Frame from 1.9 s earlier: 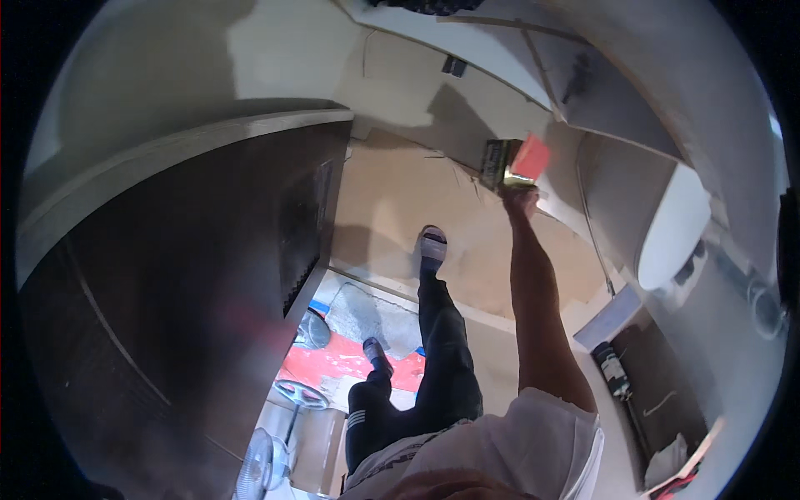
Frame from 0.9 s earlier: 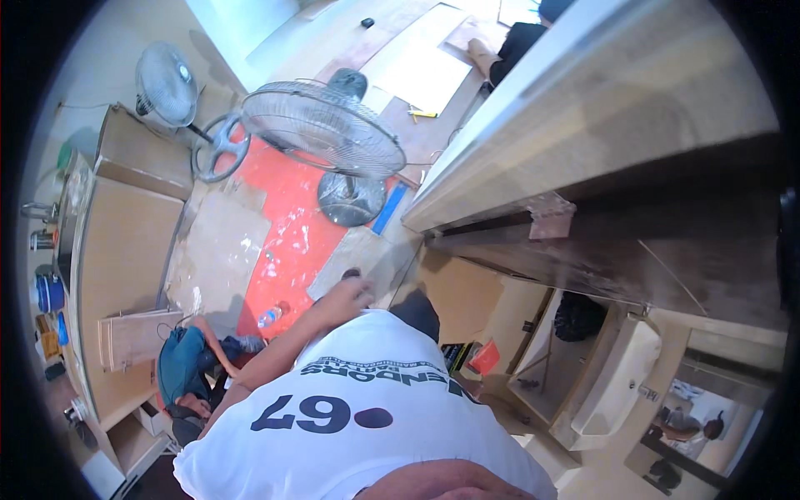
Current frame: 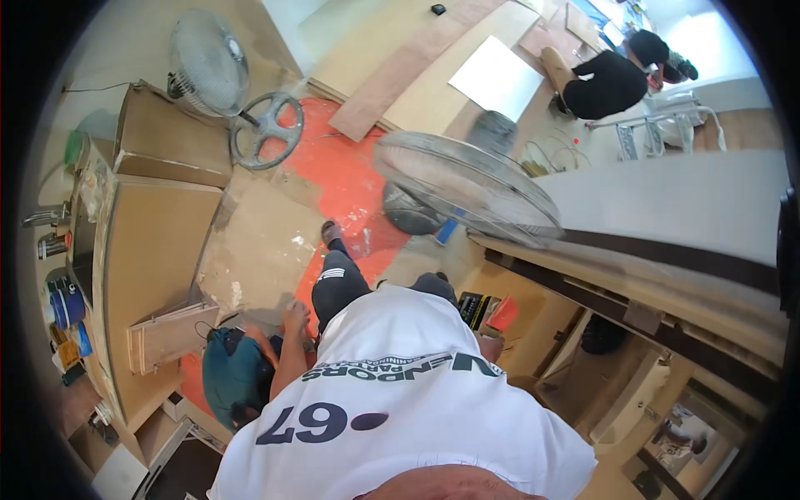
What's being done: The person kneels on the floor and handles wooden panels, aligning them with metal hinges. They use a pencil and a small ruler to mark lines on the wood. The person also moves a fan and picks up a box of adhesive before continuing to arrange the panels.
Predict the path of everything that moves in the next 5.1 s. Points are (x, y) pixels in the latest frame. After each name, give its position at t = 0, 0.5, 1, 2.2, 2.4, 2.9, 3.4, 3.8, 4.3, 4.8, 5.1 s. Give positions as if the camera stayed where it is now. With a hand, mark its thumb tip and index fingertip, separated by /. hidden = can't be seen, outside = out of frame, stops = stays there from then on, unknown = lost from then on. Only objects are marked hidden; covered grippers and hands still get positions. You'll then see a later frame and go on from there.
black and yellow adhesive can with red spreader on top: (482, 314) (404, 279) (377, 263) (412, 118) (444, 84) (499, 26) (525, 4) outside outside outside outside
left hand: (302, 301)/(305, 304) (263, 196)/(262, 193) (291, 130)/(293, 130) (348, 17)/(346, 20) outside outside outside outside outside stops
right hand: (475, 335)/(496, 341) (393, 303)/(414, 309) (349, 266)/(364, 285) (398, 117)/(411, 143) (427, 80)/(440, 106) (489, 21)/(503, 40) outside/(526, 13) outside/(540, 0) outside outside (524, 5)/(524, 12)

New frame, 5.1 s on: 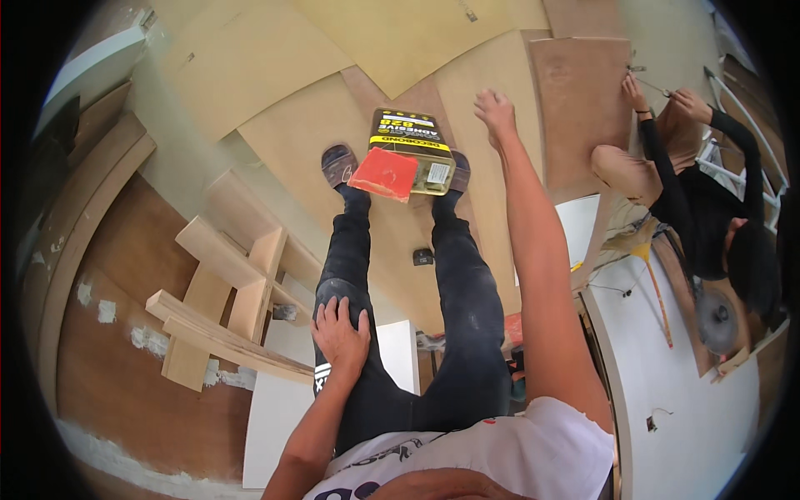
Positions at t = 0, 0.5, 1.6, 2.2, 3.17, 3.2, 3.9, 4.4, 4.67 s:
thin tan paper-backed panel: (410, 34) (403, 19) (567, 497) (492, 454) (499, 438) (500, 438) (518, 426) (550, 415) (564, 413)
left hand: (362, 314)/(343, 299) (357, 315)/(340, 300) (237, 333)/(228, 299) (436, 374)/(427, 360) (533, 372)/(530, 363) (538, 371)/(538, 361) (545, 362)/(544, 358) (509, 379)/(505, 375) (516, 374)/(512, 370)
right hand: (479, 93)/(484, 89) (459, 52)/(455, 52) (535, 447)/(534, 441) (484, 425)/(485, 421) (487, 433)/(486, 431) (489, 433)/(487, 430) (507, 424)/(507, 421) (542, 403)/(542, 402) (559, 400)/(559, 398)

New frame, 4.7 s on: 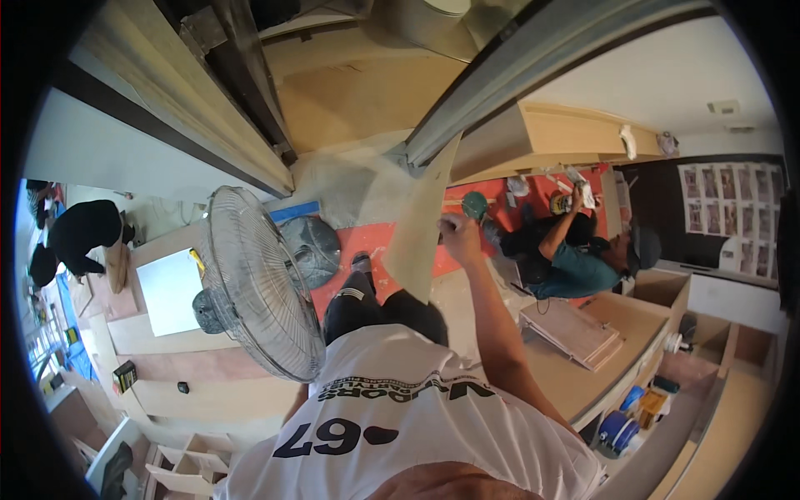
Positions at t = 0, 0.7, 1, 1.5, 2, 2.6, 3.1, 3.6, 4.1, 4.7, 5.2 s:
thin tan paper-backed panel: (420, 225) (410, 65) (422, 10) outside outside outside outside outside outside outside outside
left hand: (312, 348)/(310, 350) (336, 259)/(338, 263) (331, 223)/(333, 227) (304, 133)/(307, 136) (312, 63)/(311, 68) outside outside outside outside outside outside
right hand: (440, 222)/(440, 220) (420, 62)/(417, 65) (432, 12)/(427, 15) outside outside outside outside outside outside outside outside

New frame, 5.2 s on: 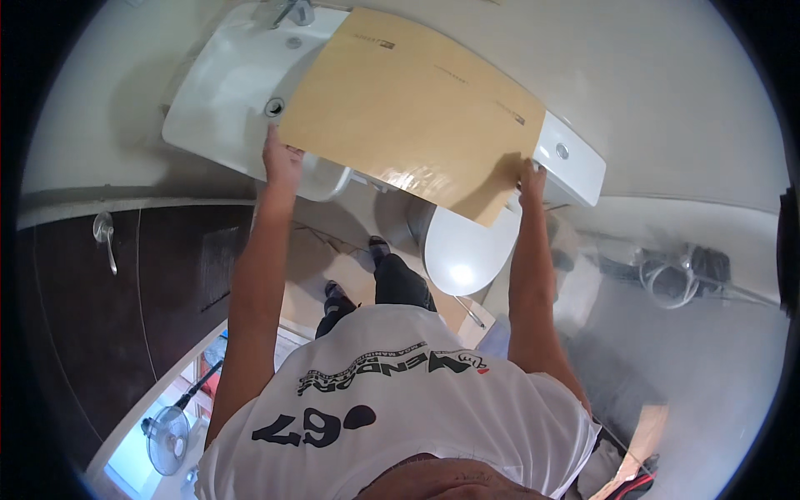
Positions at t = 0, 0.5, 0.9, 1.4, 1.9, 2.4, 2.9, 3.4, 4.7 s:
thin tan paper-backed panel: (412, 112) (392, 111) (401, 109) (409, 102) (409, 102) (409, 102) hidden hidden hidden
left hand: (279, 127)/(291, 118) (252, 122)/(266, 119) (257, 126)/(259, 127) (287, 286)/(291, 283) (319, 373)/(324, 370) (289, 393)/(293, 389) (280, 427)/(280, 425) (182, 488)/(181, 485) (152, 451)/(157, 456)
right hand: (527, 160)/(535, 163) (517, 161)/(510, 157) (521, 155)/(524, 154) (516, 224)/(511, 226) (370, 239)/(375, 235) (231, 327)/(237, 322) (164, 431)/(164, 426) (127, 424)/(126, 420) (178, 428)/(178, 414)

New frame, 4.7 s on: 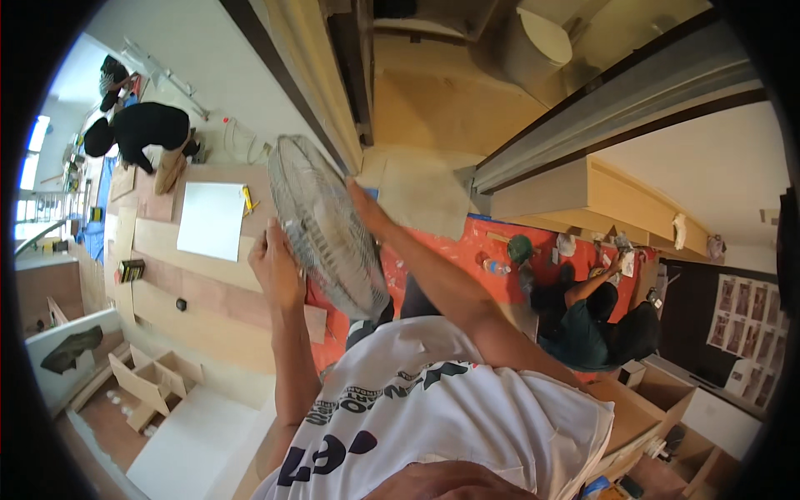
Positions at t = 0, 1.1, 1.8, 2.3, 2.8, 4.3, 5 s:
left hand: (274, 220)/(284, 244) (259, 251)/(273, 251) (258, 296)/(268, 293) (317, 399)/(315, 398) (323, 426)/(324, 426) (304, 416)/(309, 416) (238, 389)/(242, 389)
right hand: (352, 182)/(342, 183) (502, 217)/(502, 209) (431, 290)/(430, 277) (347, 267)/(357, 246) (340, 251)/(352, 236) (353, 269)/(364, 274) (274, 291)/(285, 291)

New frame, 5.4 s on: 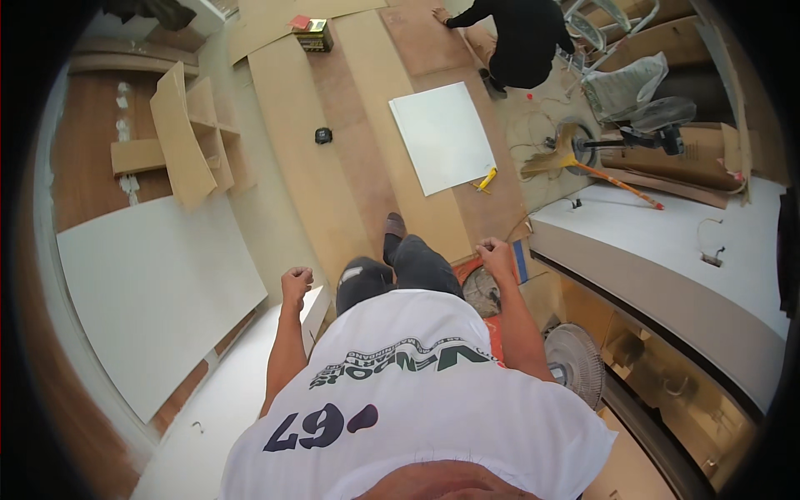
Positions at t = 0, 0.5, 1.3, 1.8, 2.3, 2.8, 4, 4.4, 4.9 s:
left hand: (309, 270)/(310, 272) (298, 227)/(299, 231) (325, 107)/(325, 110) (418, 110)/(420, 117) (460, 78)/(459, 85) (464, 50)/(464, 56) (493, 33)/(498, 44) (512, 29)/(517, 32) (514, 79)/(514, 81)
right hand: (478, 245)/(481, 248) (470, 213)/(473, 215) (539, 156)/(540, 167) (584, 26)/(583, 28) (560, 41)/(561, 45) (535, 9)/(535, 10) outside outside (437, 35)/(431, 37)

